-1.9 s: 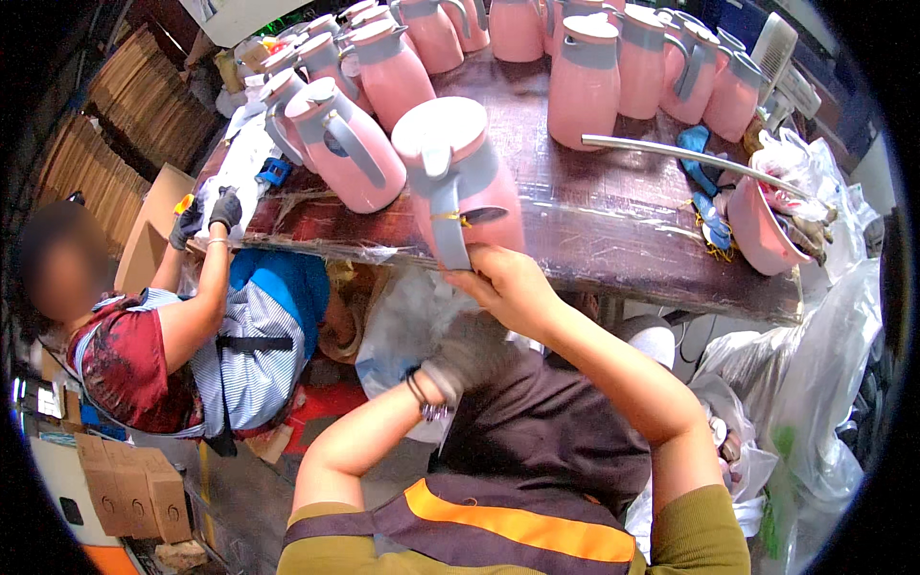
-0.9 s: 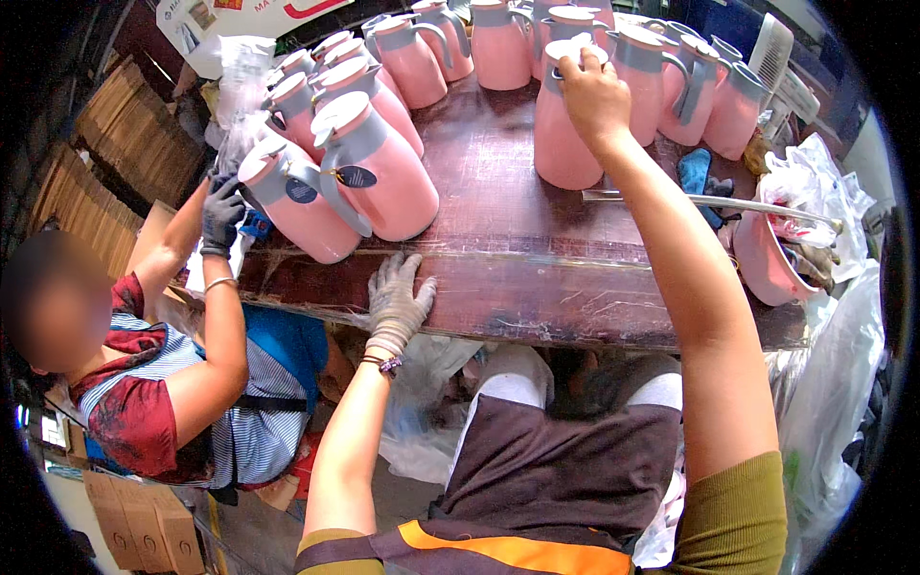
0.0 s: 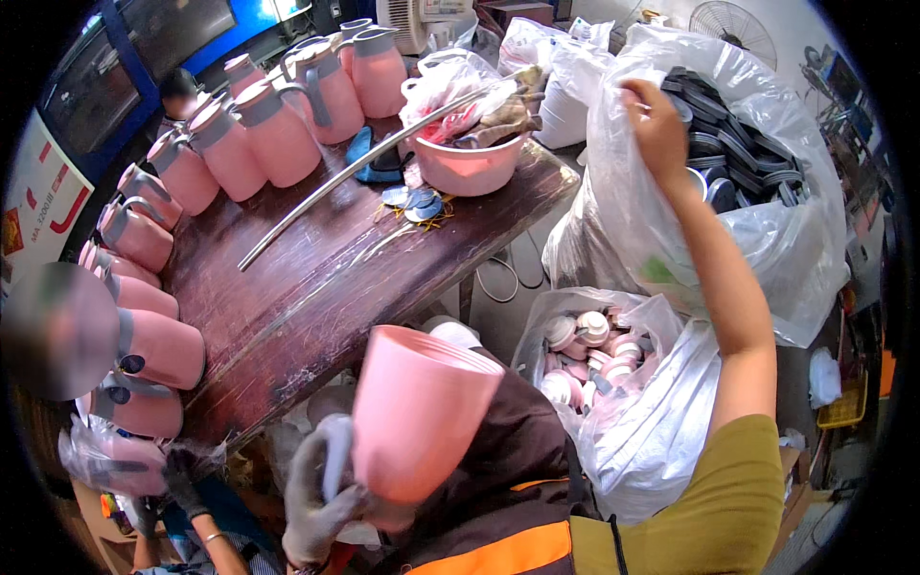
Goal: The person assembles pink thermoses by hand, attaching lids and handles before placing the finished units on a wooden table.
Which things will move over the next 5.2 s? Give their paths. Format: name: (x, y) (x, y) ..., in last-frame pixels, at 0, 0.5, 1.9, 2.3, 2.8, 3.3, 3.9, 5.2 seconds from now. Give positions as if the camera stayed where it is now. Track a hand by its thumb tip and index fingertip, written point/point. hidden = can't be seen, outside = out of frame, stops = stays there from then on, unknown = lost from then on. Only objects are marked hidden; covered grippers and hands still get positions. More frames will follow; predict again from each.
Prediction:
pink thermos with grey handle: (414, 424) (424, 403) (453, 437) (459, 430) (295, 401) (340, 391) (343, 397) (329, 414)
grey round thermos base: hidden hidden (474, 376) (501, 380) hidden hidden hidden hidden
round tag on yellow string: hidden hidden hidden hidden (386, 195) (362, 207) (325, 424) (306, 433)
left hand: (355, 487)/(320, 437) (411, 462)/(400, 466) (476, 517)/(474, 495) (429, 489)/(436, 502) (297, 460)/(269, 430) (304, 409)/(314, 398) (328, 420)/(334, 413) (298, 437)/(299, 430)
right hand: (624, 109)/(623, 100) (652, 168)/(654, 165) (488, 391)/(482, 376) (520, 402)/(516, 386) (394, 203)/(406, 197) (363, 204)/(369, 199) (365, 402)/(375, 398) (388, 414)/(390, 423)

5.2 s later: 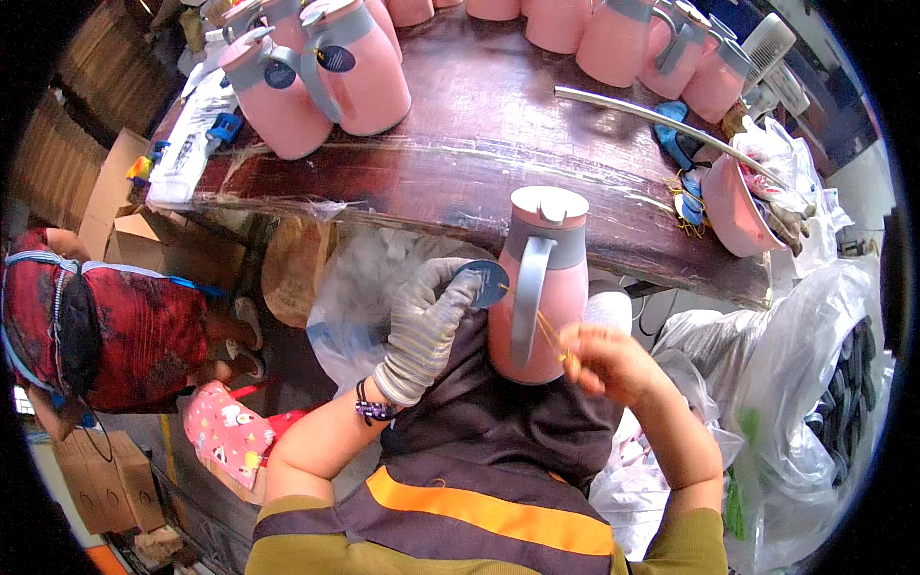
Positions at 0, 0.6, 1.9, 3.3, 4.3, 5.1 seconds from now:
pink thermos with grey handle: (540, 287) (540, 287) (546, 290) (372, 47) stops
round tag on yellow string: (484, 283) (519, 269) (632, 197) hidden hidden hidden
pink thermos with grey handle: (614, 40) (614, 40) (614, 40) outside (522, 368) (580, 341)
grey round thermos base: hidden hidden hidden hidden (806, 380) (838, 358)
left hand: (477, 280)/(481, 274) (510, 281)/(509, 262) (543, 298)/(548, 298) (328, 176)/(321, 159) (486, 337)/(471, 283) (499, 267)/(522, 268)
right hand: (575, 338)/(565, 345) (523, 291)/(528, 263) (631, 211)/(627, 213) (597, 9)/(608, 4) (797, 387)/(796, 385) (815, 406)/(819, 400)

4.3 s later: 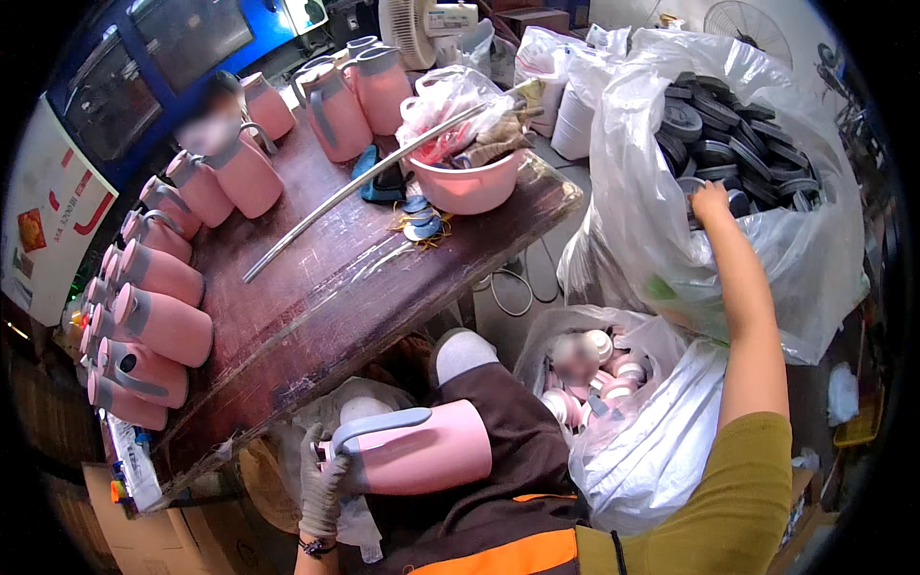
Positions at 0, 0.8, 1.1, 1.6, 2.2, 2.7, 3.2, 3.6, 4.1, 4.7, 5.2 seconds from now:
pink thermos with grey handle: (414, 450) (418, 404) (380, 405) (333, 404) (360, 418) (373, 453) (366, 424) (391, 438) (385, 466) (343, 418) (343, 418)
grey round thermos base: (693, 188) (650, 169) (450, 353) (452, 334) (461, 365) (447, 427) (479, 369) (489, 379) (443, 439) hidden hidden
round tag on yellow string: hidden hidden hidden hidden hidden hidden hidden hidden hidden (412, 232) (387, 198)
left hand: (347, 459)/(322, 430) (313, 414)/(333, 399) (315, 424)/(339, 412) (249, 445)/(250, 417) (267, 444)/(283, 423) (299, 438)/(317, 430) (274, 437)/(285, 422) (322, 443)/(334, 435) (346, 443)/(347, 430) (361, 413)/(331, 392) (353, 391)/(309, 366)
right hand: (691, 204)/(690, 201) (675, 233)/(676, 221) (487, 411)/(488, 393) (479, 391)/(468, 373) (461, 377)/(446, 339) (470, 448)/(435, 425) (458, 380)/(447, 361) (470, 382)/(461, 367) (446, 442)/(429, 420) (422, 232)/(429, 230) (394, 194)/(400, 190)

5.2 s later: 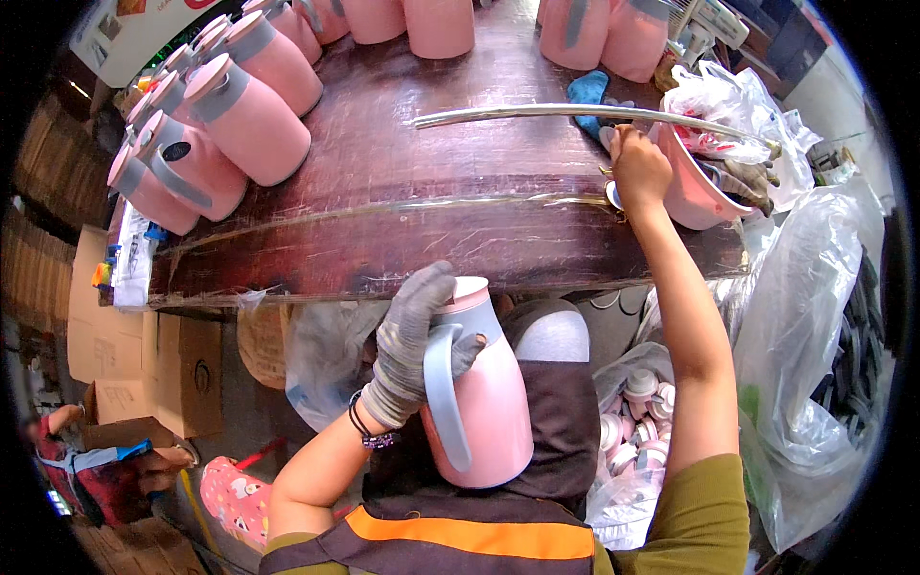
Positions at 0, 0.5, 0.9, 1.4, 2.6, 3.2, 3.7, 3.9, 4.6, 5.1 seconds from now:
pink thermos with grey handle: (474, 388) (459, 407) (460, 413) (460, 413) (253, 310) (237, 164) stops
round tag on yellow string: (609, 141) (432, 383) (393, 378) (435, 378) (228, 362) (214, 173) stops
pink thermos with grey handle: (574, 32) (574, 32) (574, 32) (574, 32) (574, 32) (574, 32) outside (479, 357) (586, 384) (558, 385)
left hand: (481, 342)/(448, 286) (453, 380)/(452, 362) (414, 351)/(416, 338) (444, 376)/(446, 358) (276, 384)/(278, 344) (242, 257)/(245, 256) (242, 289)/(203, 240) (393, 455)/(310, 294) (537, 342)/(516, 273) (466, 336)/(470, 301)
right hand: (618, 143)/(621, 142) (488, 364)/(484, 353) (563, 364)/(539, 356) (460, 378)/(448, 337) (564, 256)/(517, 253) (577, 7)/(586, 12) outside/(597, 35) (477, 410)/(515, 393) (786, 359)/(786, 373) (797, 354)/(793, 359)

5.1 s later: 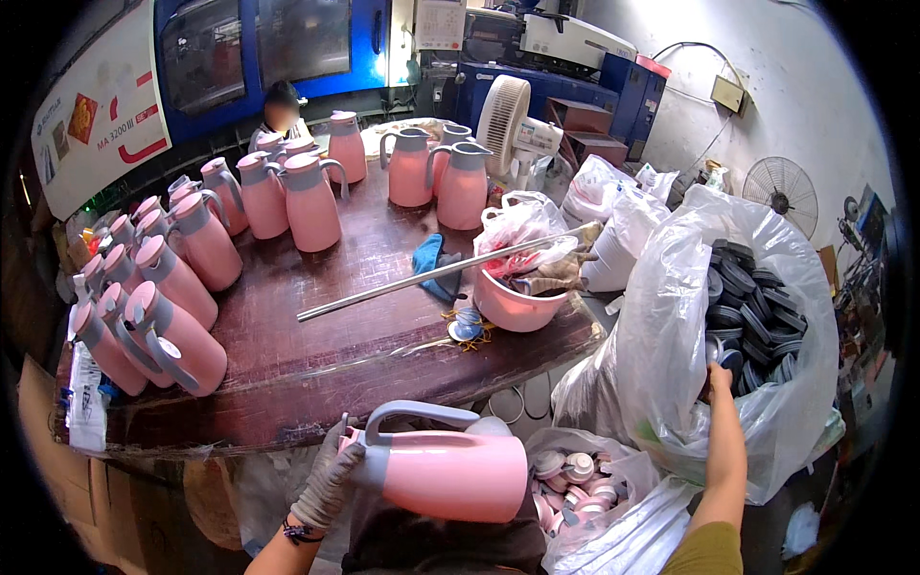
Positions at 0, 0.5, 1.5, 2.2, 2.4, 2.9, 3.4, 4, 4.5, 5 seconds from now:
pink thermos with grey handle: (443, 473) (461, 449) (396, 447) (398, 469) (396, 475) (402, 477) (388, 449) (382, 467) (364, 443) (369, 453)
grey round thermos base: (714, 356) (579, 389) (476, 411) (496, 449) (485, 458) (506, 461) (516, 459) hidden hidden hidden
left hand: (357, 447)/(360, 428) (352, 441)/(375, 430) (299, 474)/(315, 452) (289, 468)/(309, 452) (294, 466)/(315, 457) (302, 481)/(296, 437) (311, 478)/(298, 443) (367, 511)/(359, 494) (371, 482)/(362, 469) (372, 468)/(364, 457)
right hand: (706, 365)/(706, 371) (600, 436)/(622, 400) (493, 436)/(486, 412) (491, 463)/(487, 424) (492, 482)/(483, 440) (487, 463)/(476, 449) (472, 440)/(463, 435) (476, 316)/(479, 319) (474, 301)/(476, 299) (480, 309)/(477, 284)

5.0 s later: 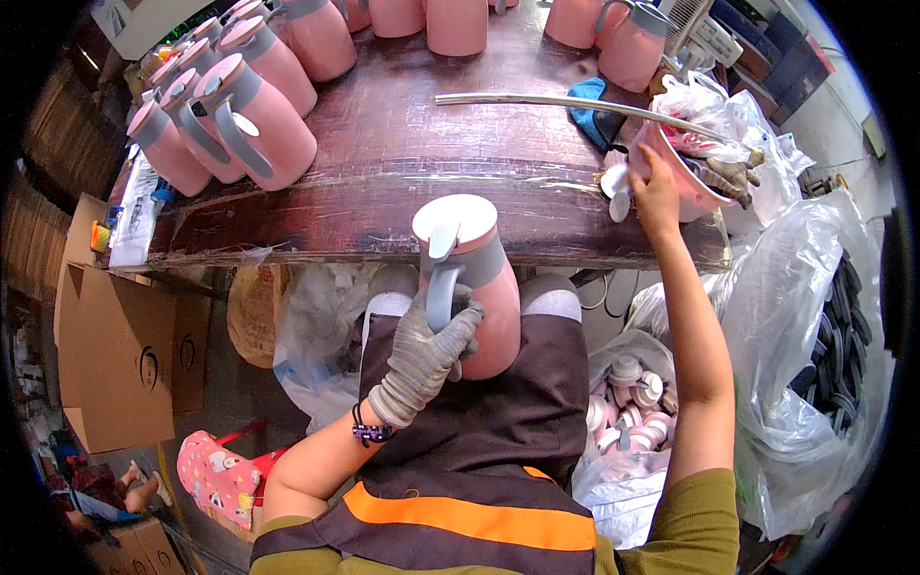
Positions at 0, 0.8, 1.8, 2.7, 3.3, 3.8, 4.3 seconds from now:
round tag on yellow string: hidden (621, 201) (614, 155) (634, 155) (628, 193) (521, 287) (451, 325)
round tag on yellow string: hidden hidden hidden (596, 126) (561, 203) stops
left hand: (472, 312)/(462, 295) (473, 316)/(468, 300) (440, 313)/(450, 309) (443, 314)/(453, 312) (448, 318)/(460, 307) (458, 327)/(464, 302) (451, 327)/(452, 304)
right hand: (628, 167)/(633, 140) (623, 208)/(637, 196) (611, 156)/(615, 157) (624, 166)/(632, 155) (626, 189)/(628, 180) (523, 284)/(518, 267) (488, 338)/(470, 320)

